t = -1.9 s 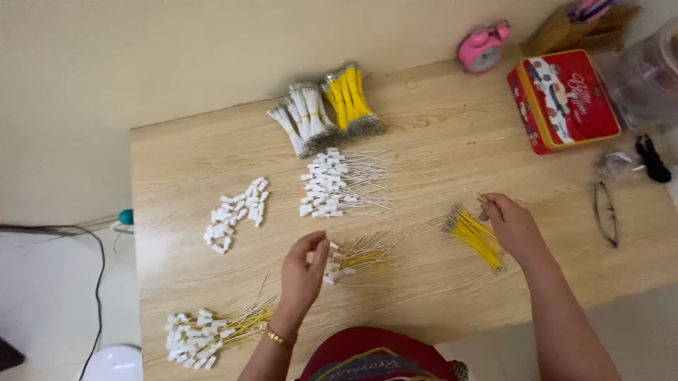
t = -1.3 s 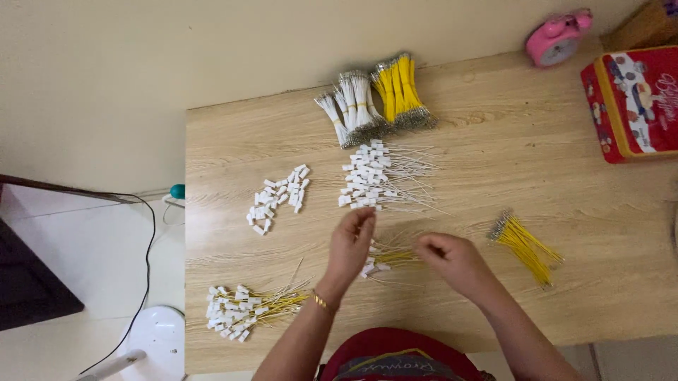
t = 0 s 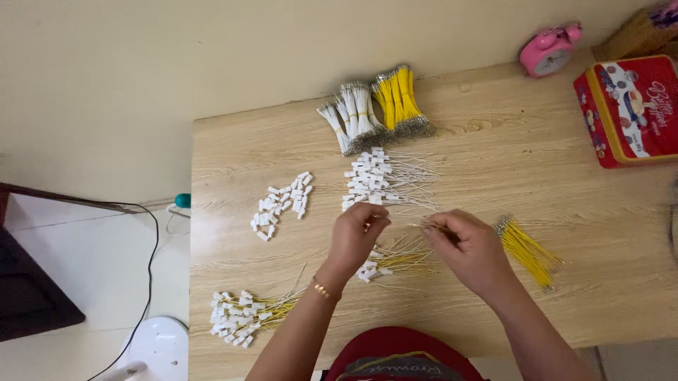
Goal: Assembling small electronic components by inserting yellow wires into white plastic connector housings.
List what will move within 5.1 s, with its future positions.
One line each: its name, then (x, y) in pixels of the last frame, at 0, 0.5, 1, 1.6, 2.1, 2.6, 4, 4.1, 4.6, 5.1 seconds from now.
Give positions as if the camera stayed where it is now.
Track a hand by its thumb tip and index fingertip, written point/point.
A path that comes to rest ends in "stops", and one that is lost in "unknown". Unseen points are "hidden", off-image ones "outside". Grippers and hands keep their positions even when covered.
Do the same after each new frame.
small bunch of yellow wires: (440, 228) (403, 248) (396, 270) (385, 294) (478, 264) (457, 246) (404, 239) (395, 245) (374, 259) (364, 266)
white connector with wire: (381, 217) (378, 247) (370, 267) (369, 285) (369, 277) hidden hidden hidden hidden hidden
white connector with wire: hidden hidden hidden hidden hidden (358, 206) (370, 242) (360, 246) (344, 261) (348, 261)
left hand: (389, 223)/(387, 214) (369, 253)/(370, 241) (361, 274)/(365, 257) (361, 288)/(362, 270) (368, 282)/(368, 272) (365, 217)/(364, 199) (370, 241)/(375, 237) (363, 245)/(364, 237) (341, 263)/(347, 251) (342, 260)/(348, 247)
right hand: (428, 236)/(424, 230) (397, 257)/(397, 254) (392, 281)/(389, 277) (386, 296)/(381, 296) (482, 275)/(478, 267) (460, 255)/(458, 253) (393, 249)/(388, 241) (384, 253)/(381, 246) (370, 274)/(364, 265) (360, 272)/(356, 271)

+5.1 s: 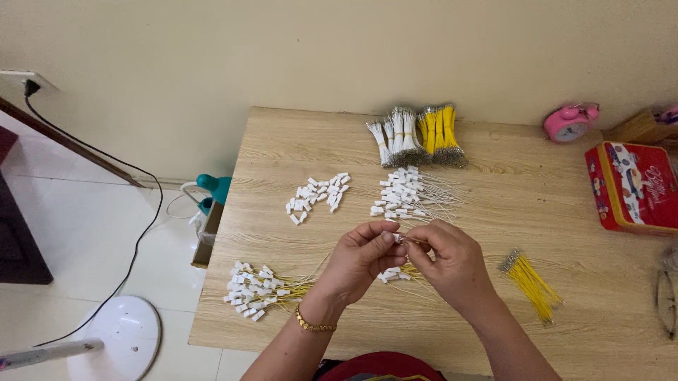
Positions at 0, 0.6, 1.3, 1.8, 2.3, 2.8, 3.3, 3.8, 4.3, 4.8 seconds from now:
small bunch of yellow wires: (415, 240) (428, 245) (460, 250) (465, 263) (427, 224) (433, 245) (457, 249) (451, 254) hidden hidden
white connector with wire: hidden hidden hidden (386, 222) (398, 226) (409, 242) (428, 248) (426, 252) (420, 258) (395, 251)
left hand: (389, 236)/(395, 226) (403, 241)/(406, 233) (390, 256)/(388, 242) (387, 227)/(387, 222) (400, 229)/(400, 217) (400, 241)/(404, 230) (421, 248)/(422, 238) (423, 255)/(423, 246) (419, 258)/(418, 253) (401, 256)/(398, 245)
right hand: (409, 245)/(408, 243) (420, 250)/(418, 247) (461, 255)/(454, 249) (465, 269)/(463, 272) (430, 228)/(425, 223) (441, 246)/(435, 252) (461, 253)/(451, 251) (456, 256)/(453, 261) (466, 256)/(460, 255) (501, 272)/(504, 272)

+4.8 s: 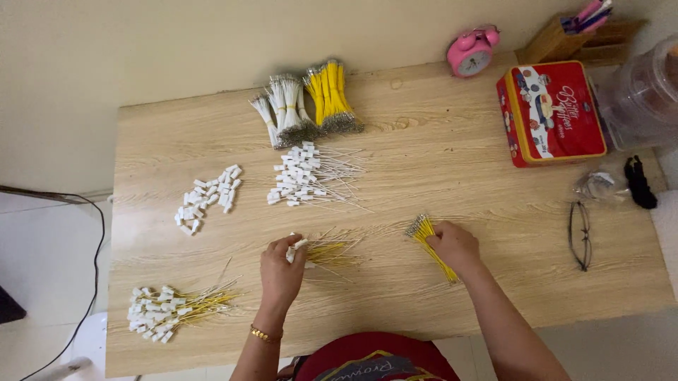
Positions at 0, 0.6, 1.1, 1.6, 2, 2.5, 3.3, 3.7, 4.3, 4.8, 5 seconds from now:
handful of yellow wires: (432, 233) (449, 207) (381, 234) (384, 250) (319, 227) (255, 250) (265, 257) (277, 261) (384, 239) (394, 238) (375, 215)
white connector with wire: hidden hidden hidden (284, 209) (271, 211) (239, 253) (249, 260) (262, 266) hidden hidden hidden
left hand: (305, 249)/(302, 237) (384, 237)/(382, 219) (364, 221)/(369, 204) (287, 215)/(285, 210) (274, 219)/(265, 211) (220, 252)/(236, 244) (232, 255)/(245, 250) (249, 262)/(255, 259) (309, 226)/(295, 220) (305, 198)/(300, 201) (292, 197)/(287, 196)
right hand: (426, 239)/(433, 237) (458, 214)/(451, 214) (382, 244)/(378, 240) (374, 257)/(375, 258) (312, 235)/(314, 236) (246, 257)/(253, 259) (257, 270)/(263, 269) (277, 275)/(281, 275) (380, 241)/(378, 252) (387, 244)/(384, 244) (368, 227)/(367, 223)

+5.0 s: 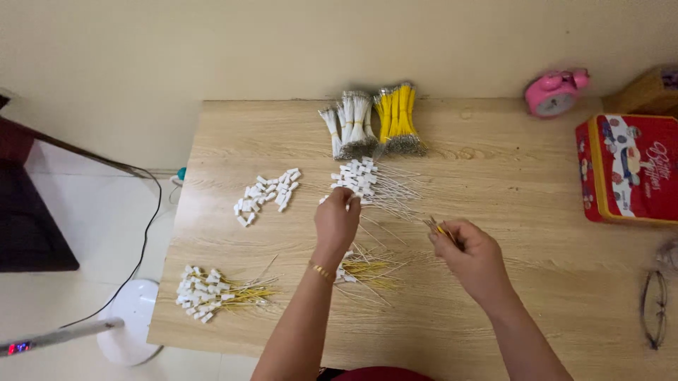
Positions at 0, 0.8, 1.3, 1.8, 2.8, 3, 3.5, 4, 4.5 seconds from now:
handful of yellow wires: (443, 231) (366, 248) (361, 257) (350, 259) (358, 257) (356, 257) (351, 257) (353, 260) (417, 247)
white connector with wire: (351, 199) (337, 255) (325, 259) (322, 259) (326, 260) (330, 262) (332, 260) (339, 266) hidden
white connector with wire: hidden (313, 228) (313, 228) (313, 228) (313, 228) (313, 228) (313, 228) (313, 228) (334, 222)
left hand: (357, 201)/(351, 198) (334, 255)/(339, 250) (313, 254)/(327, 249) (319, 263)/(327, 254) (314, 250)/(327, 251) (317, 253)/(329, 253) (319, 253)/(329, 251) (331, 259)/(337, 256) (330, 226)/(332, 218)
right hand: (434, 241)/(433, 238) (349, 259)/(350, 253) (340, 269)/(343, 262) (344, 266)/(345, 279) (350, 262)/(348, 274) (349, 262)/(349, 277) (343, 265)/(344, 273) (352, 270)/(350, 273) (416, 248)/(415, 250)

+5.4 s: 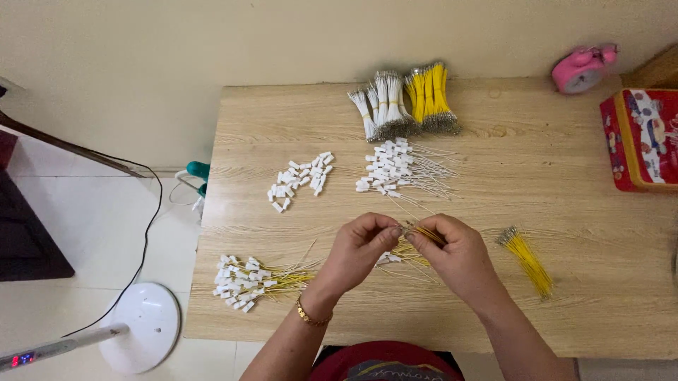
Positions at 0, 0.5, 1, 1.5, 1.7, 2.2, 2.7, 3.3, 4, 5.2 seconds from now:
handful of yellow wires: (426, 233) (434, 240) (438, 236) (453, 235) (462, 233) (469, 241) (469, 242) (430, 231) (421, 238) (453, 226)
white connector with wire: hidden hidden hidden hidden hidden (359, 186) (363, 187) (390, 231) (395, 236) hidden
left hand: (397, 233)/(398, 228) (405, 241)/(406, 239) (392, 239)/(394, 226) (382, 232)/(390, 226) (386, 236)/(389, 229) (359, 202)/(356, 191) (369, 193)/(367, 185) (390, 237)/(387, 223) (399, 243)/(395, 229) (363, 200)/(357, 195)
right hand: (411, 240)/(413, 237) (416, 248)/(416, 244) (426, 245)/(425, 239) (434, 241)/(433, 241) (444, 235)/(442, 239) (455, 247)/(453, 241) (456, 248)/(453, 243) (420, 237)/(421, 239) (417, 247)/(416, 246) (444, 230)/(442, 231)

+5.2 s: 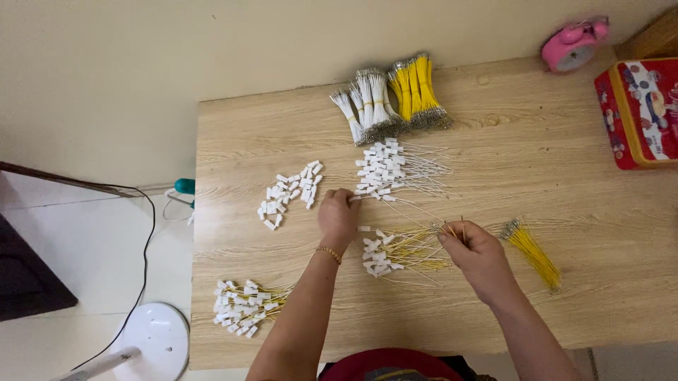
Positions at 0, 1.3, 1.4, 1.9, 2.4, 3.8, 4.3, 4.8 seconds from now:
handful of yellow wires: (452, 233) (430, 265) (431, 265) (425, 260) (415, 259) (427, 238) (424, 246) (421, 249)
white connector with wire: (354, 198) (395, 260) (395, 262) (394, 264) (399, 260) hidden hidden hidden
white connector with wire: hidden hidden hidden hidden hidden (365, 227) (380, 242) (387, 249)
left hand: (358, 204)/(351, 199) (385, 263)/(387, 251) (386, 265)/(389, 253) (384, 262)/(390, 254) (392, 257)/(394, 251) (373, 233)/(365, 221) (379, 247)/(379, 229) (387, 254)/(386, 239)
right hand: (443, 238)/(441, 238) (418, 275)/(417, 268) (419, 277)/(417, 271) (420, 272)/(413, 275) (412, 264)/(411, 268) (417, 239)/(412, 236) (408, 252)/(405, 252) (408, 258)/(405, 259)

